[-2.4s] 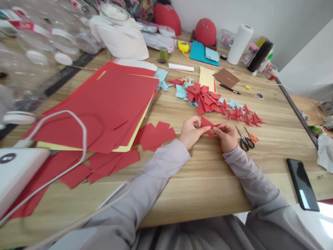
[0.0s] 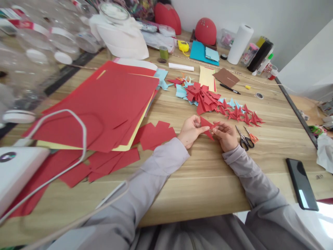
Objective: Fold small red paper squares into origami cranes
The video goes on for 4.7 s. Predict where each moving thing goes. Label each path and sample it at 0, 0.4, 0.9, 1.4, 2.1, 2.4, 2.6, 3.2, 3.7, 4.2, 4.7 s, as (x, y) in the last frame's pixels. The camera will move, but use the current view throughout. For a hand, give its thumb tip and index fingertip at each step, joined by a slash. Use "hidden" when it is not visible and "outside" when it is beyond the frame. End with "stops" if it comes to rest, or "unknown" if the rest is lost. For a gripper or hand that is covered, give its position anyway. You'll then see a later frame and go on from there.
partly folded red paper crane: (208, 127) (208, 127) (209, 128) (210, 127) (209, 126) (210, 128) (213, 124) (213, 124) (214, 125) (218, 123) (219, 126)
left hand: (211, 128)/(199, 124) (212, 129)/(201, 124) (214, 131)/(203, 125) (212, 126)/(204, 123) (211, 124)/(201, 121) (213, 128)/(205, 123) (213, 128)/(205, 120) (211, 124)/(205, 120) (213, 127)/(207, 125) (212, 131)/(217, 129) (215, 131)/(216, 128)
right hand: (212, 130)/(214, 124) (212, 127)/(213, 128) (214, 127)/(214, 131) (215, 125)/(215, 128) (217, 124)/(211, 131) (213, 126)/(212, 130) (215, 124)/(216, 126) (210, 128)/(211, 130) (213, 127)/(213, 127) (218, 123)/(218, 124) (216, 125)/(215, 125)

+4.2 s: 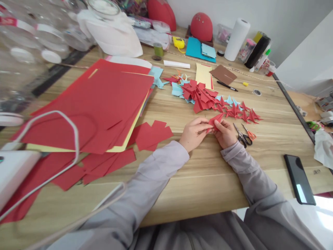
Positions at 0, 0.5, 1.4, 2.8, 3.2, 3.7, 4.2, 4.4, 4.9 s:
partly folded red paper crane: (215, 121) (217, 124) (213, 127) stops
left hand: (209, 129)/(214, 128) (212, 129)/(213, 126) (211, 124)/(204, 126) (208, 123)/(206, 123) stops
right hand: (215, 121)/(215, 122) (213, 123)/(212, 123) (209, 127)/(207, 127) stops

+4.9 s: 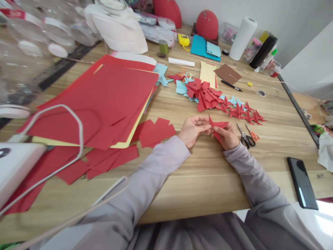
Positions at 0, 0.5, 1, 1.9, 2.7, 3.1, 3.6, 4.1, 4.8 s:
partly folded red paper crane: (216, 126) (216, 127) (215, 127) (216, 128) (215, 126) (214, 120) stops

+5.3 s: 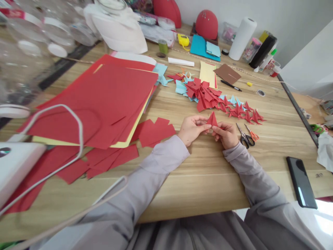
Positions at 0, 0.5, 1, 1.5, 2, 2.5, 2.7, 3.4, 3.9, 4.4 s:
right hand: (212, 127)/(213, 130) (218, 120)/(214, 125) (216, 121)/(213, 124) (221, 118)/(214, 124) (214, 125)/(212, 127) (212, 127)/(212, 130) (215, 123)/(215, 127) (213, 126)/(214, 125) (215, 125)/(216, 123) (216, 123)/(216, 122)

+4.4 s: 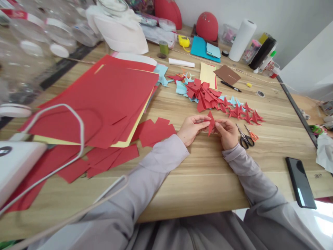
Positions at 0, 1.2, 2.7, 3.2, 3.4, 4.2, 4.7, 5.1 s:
right hand: (216, 124)/(216, 122) (214, 126)/(216, 122) (213, 129)/(210, 128) (214, 129)/(209, 129) (215, 129)/(210, 128) stops

